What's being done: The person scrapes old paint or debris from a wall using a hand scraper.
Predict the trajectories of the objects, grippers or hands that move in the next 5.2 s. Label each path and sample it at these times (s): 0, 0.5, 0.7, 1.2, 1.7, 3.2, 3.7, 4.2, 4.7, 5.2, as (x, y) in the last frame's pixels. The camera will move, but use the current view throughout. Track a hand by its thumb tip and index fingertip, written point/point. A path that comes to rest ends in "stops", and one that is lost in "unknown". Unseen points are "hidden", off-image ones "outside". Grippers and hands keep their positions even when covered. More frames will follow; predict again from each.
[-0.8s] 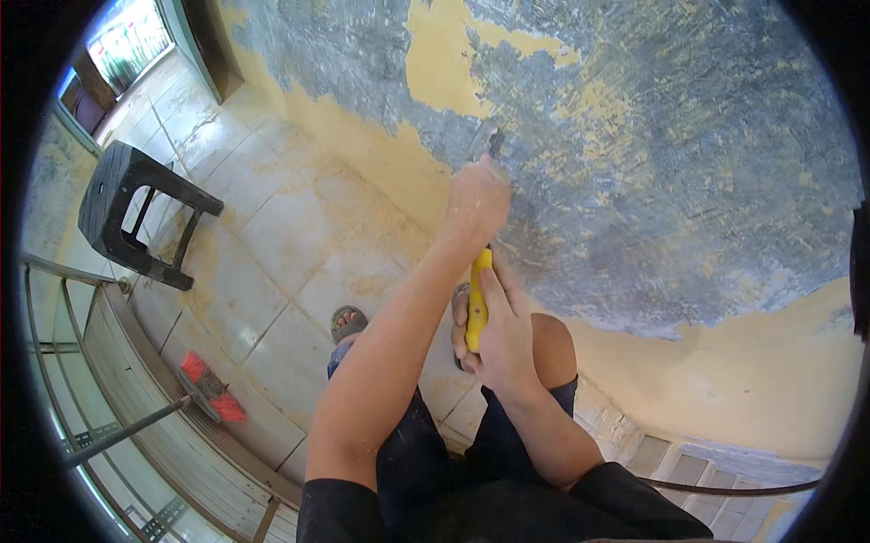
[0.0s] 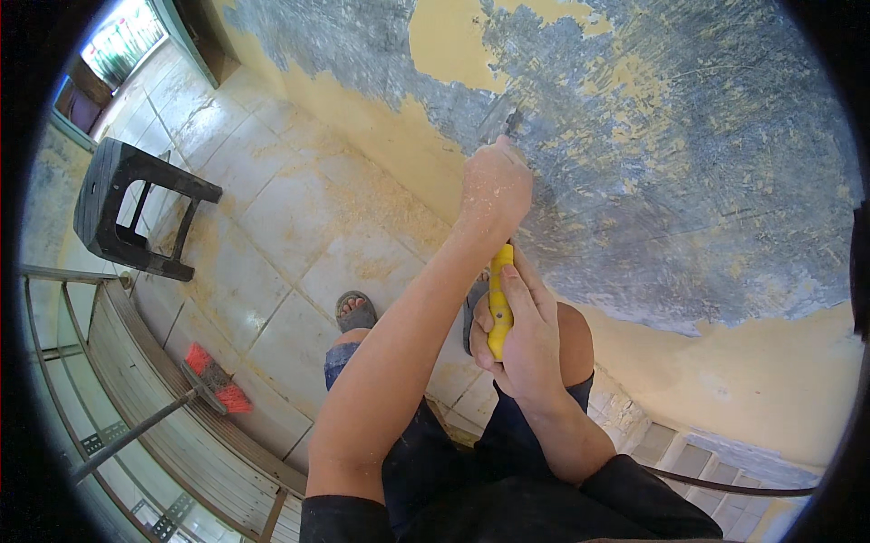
left hand: (508, 138)/(503, 170) (506, 134)/(500, 161) (511, 141)/(508, 169) (505, 144)/(498, 157) (512, 143)/(508, 169) (512, 141)/(506, 166) (509, 132)/(502, 157) (514, 139)/(503, 136) (514, 143)/(505, 150) (510, 149)/(500, 148)
right hand: (511, 271)/(496, 243) (521, 263)/(508, 234) (523, 271)/(508, 240) (516, 256)/(501, 227) (524, 273)/(508, 240) (517, 270)/(502, 238) (517, 263)/(509, 228) (513, 266)/(495, 237) (515, 263)/(508, 228) (511, 259)/(497, 227)

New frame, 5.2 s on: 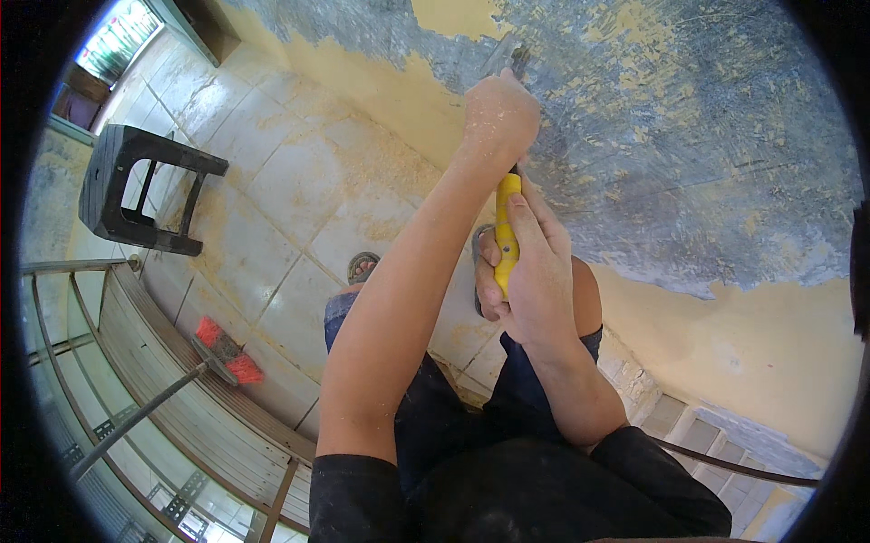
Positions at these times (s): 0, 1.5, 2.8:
yellow-handled paint scraper: (510, 183) (525, 168) (535, 176)
right hand: (521, 200)/(506, 171) (550, 189)/(524, 162) (556, 197)/(530, 170)

